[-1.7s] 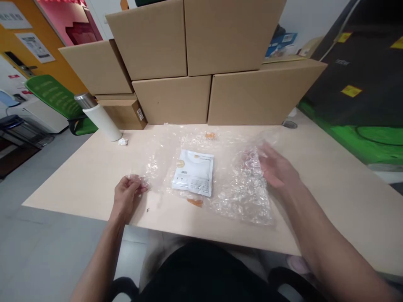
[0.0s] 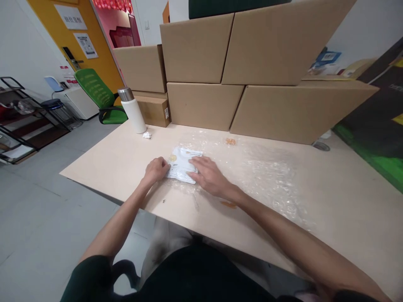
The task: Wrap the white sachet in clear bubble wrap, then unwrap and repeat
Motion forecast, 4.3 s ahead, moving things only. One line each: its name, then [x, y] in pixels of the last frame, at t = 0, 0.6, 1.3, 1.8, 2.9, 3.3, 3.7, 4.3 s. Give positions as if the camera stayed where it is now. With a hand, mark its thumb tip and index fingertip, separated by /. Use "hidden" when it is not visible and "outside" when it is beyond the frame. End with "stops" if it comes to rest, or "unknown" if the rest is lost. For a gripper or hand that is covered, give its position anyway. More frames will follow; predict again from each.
white sachet: [184, 165] [215, 159] [215, 167] [257, 161] [255, 192] [234, 170] stops
clear bubble wrap sheet: [236, 174] [235, 166] [240, 167] [261, 160] [268, 197] [238, 176] stops
left hand: [169, 166]/[166, 166] [216, 160]/[219, 163] [207, 158]/[196, 153] [268, 178]/[271, 166] [238, 144]/[252, 156] [233, 160]/[218, 147] [228, 167]/[227, 153] [224, 187]/[227, 155]
right hand: [187, 173]/[185, 165] [227, 154]/[206, 160] [225, 158]/[219, 167] [278, 166]/[270, 164] [279, 174]/[269, 169] [245, 151]/[247, 154] [239, 169]/[240, 153] [240, 188]/[242, 154]

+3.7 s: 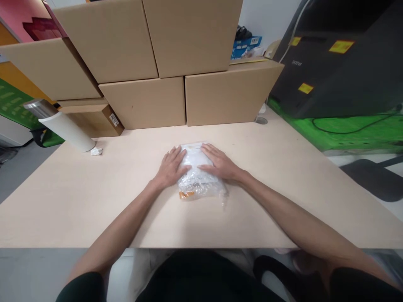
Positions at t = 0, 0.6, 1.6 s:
left hand: [188, 166]/[186, 152] [190, 188]/[186, 153] [192, 179]/[188, 153]
right hand: [198, 166]/[198, 149] [204, 183]/[199, 149] [217, 155]/[224, 145]

